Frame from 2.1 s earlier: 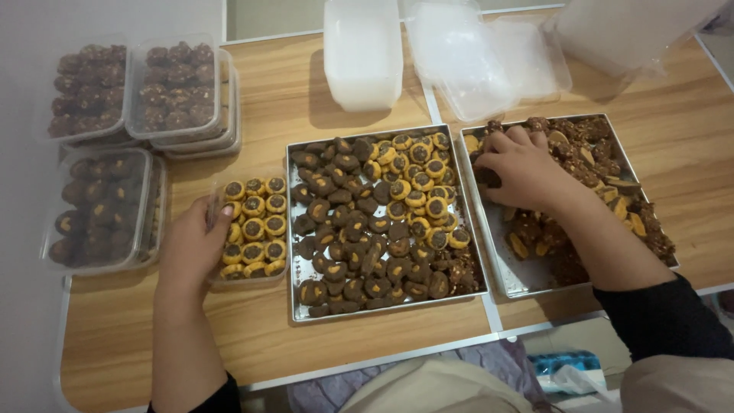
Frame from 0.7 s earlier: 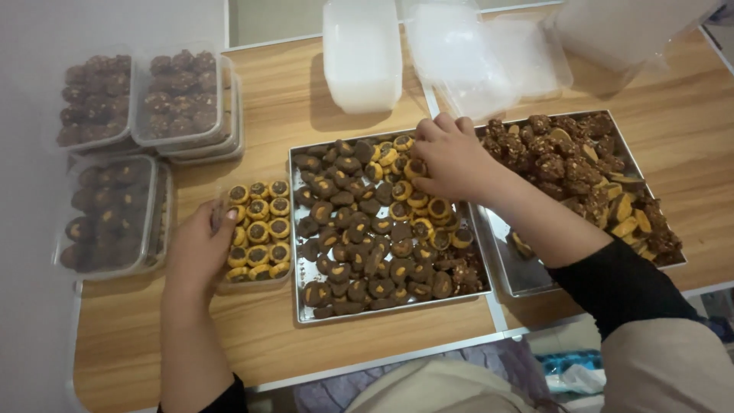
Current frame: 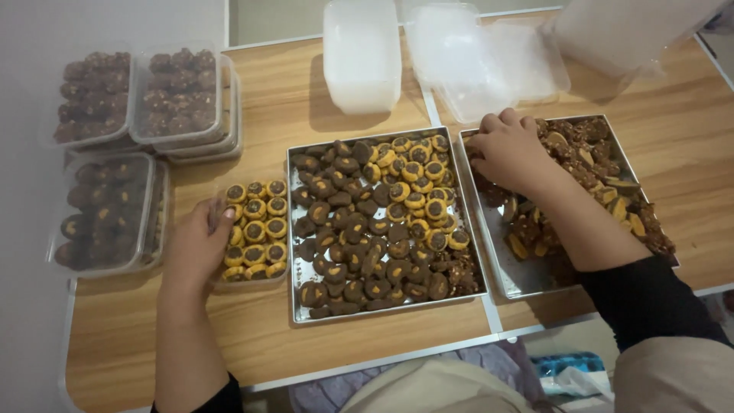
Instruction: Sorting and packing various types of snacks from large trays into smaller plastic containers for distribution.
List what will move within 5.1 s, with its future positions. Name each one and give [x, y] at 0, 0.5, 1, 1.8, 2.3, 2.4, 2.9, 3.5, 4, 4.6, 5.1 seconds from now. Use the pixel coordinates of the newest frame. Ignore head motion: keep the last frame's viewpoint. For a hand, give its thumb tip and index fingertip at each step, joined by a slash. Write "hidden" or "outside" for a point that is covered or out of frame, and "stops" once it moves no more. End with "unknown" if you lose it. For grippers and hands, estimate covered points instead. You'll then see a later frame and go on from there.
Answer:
round yellow cookie with chocolate center: [468, 145] [468, 145] [468, 145] [468, 145] [468, 145] [468, 145] [468, 143] [456, 149] [427, 152] hidden hidden
right hand: [474, 165]/[473, 149] [477, 172]/[473, 152] [475, 174]/[474, 158] [473, 174]/[480, 158] [476, 179]/[478, 161] [474, 180]/[477, 161] [476, 163]/[481, 156] [458, 157]/[462, 145] [428, 167]/[430, 159] [477, 162]/[472, 142] [475, 149]/[477, 145]

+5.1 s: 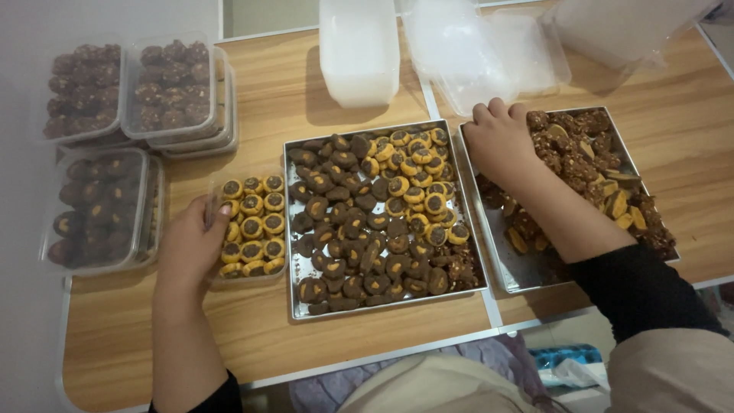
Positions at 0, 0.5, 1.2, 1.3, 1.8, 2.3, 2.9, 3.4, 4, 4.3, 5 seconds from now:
right hand: [475, 141]/[477, 138] [478, 141]/[483, 132] [434, 188]/[437, 183] [434, 185]/[438, 186] [493, 153]/[502, 153] [514, 209]/[518, 193] [536, 208]/[527, 196] [566, 206]/[547, 195] [577, 202]/[558, 190] [584, 204]/[563, 188] [574, 213]/[555, 196]

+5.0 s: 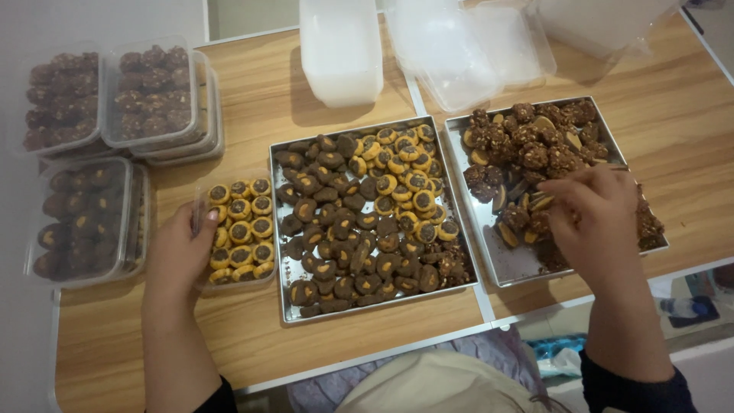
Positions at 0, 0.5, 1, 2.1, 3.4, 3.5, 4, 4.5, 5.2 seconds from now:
round yellow cookie with chocolate center: [469, 137] [469, 137] [469, 137] [469, 137] [469, 137] [469, 137] [469, 138] [469, 139] [395, 183]
chocolate nut cluster: [479, 118] [479, 118] [479, 118] [479, 118] [479, 118] [475, 120] hidden hidden [458, 140]
right hand: [563, 204]/[543, 188] [503, 243]/[503, 230] [495, 162]/[489, 154] [482, 136]/[494, 120] [494, 119]/[487, 109] [483, 130]/[475, 126] [474, 144]/[472, 133] [471, 140]/[472, 130] [403, 176]/[405, 179]

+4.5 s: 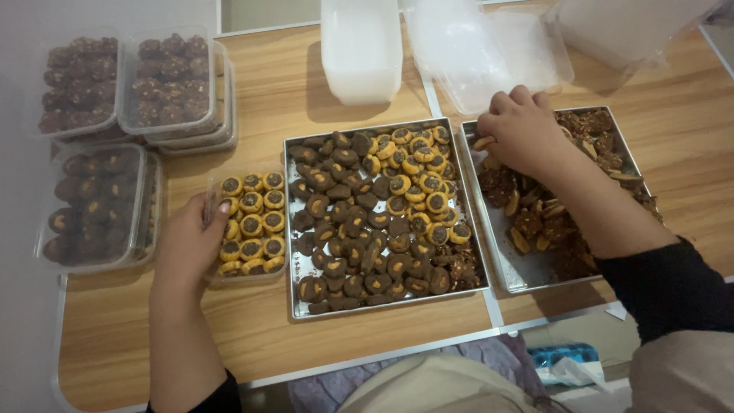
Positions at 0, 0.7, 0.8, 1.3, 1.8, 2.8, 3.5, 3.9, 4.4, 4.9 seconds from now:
round yellow cookie with chocolate center: [484, 142] [409, 183] [410, 184] stops
right hand: [486, 143]/[487, 133] [419, 175]/[421, 178] [417, 180]/[421, 178] [440, 192]/[442, 181] [514, 141]/[506, 134] [485, 160]/[491, 155] [487, 167]/[482, 157] [491, 169]/[486, 160] [488, 174]/[481, 166] [448, 176]/[446, 161]

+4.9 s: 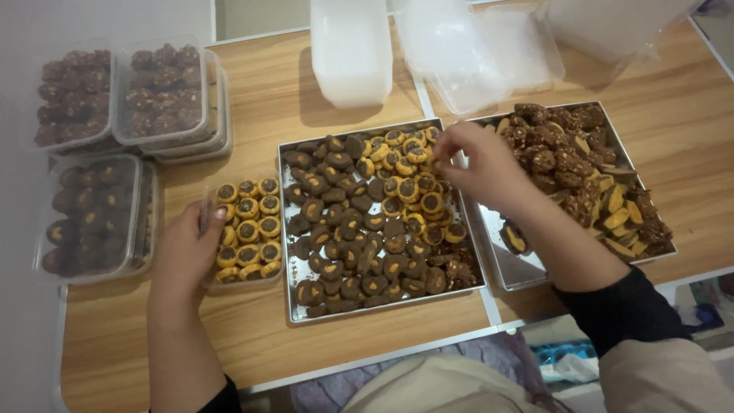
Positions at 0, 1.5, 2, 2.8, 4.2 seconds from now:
right hand: [441, 175]/[439, 161] [570, 195]/[573, 190] [553, 197]/[557, 188] [495, 192]/[482, 183] [486, 146]/[471, 135]

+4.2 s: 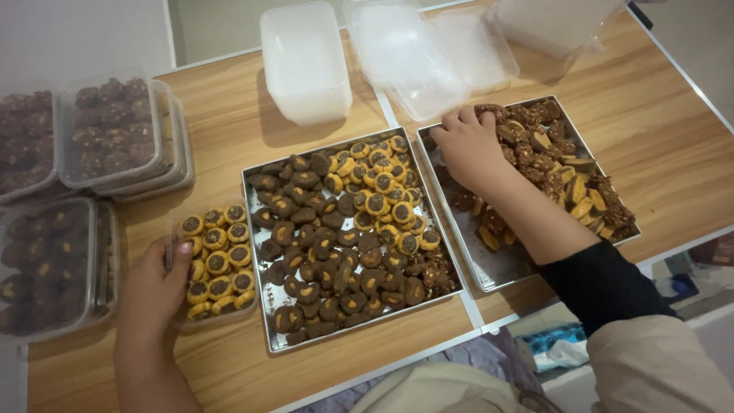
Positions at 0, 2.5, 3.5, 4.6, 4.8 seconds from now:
right hand: [453, 149]/[438, 140] [517, 164]/[510, 147] [463, 192]/[440, 182] [460, 206]/[447, 195] [458, 209]/[448, 186]

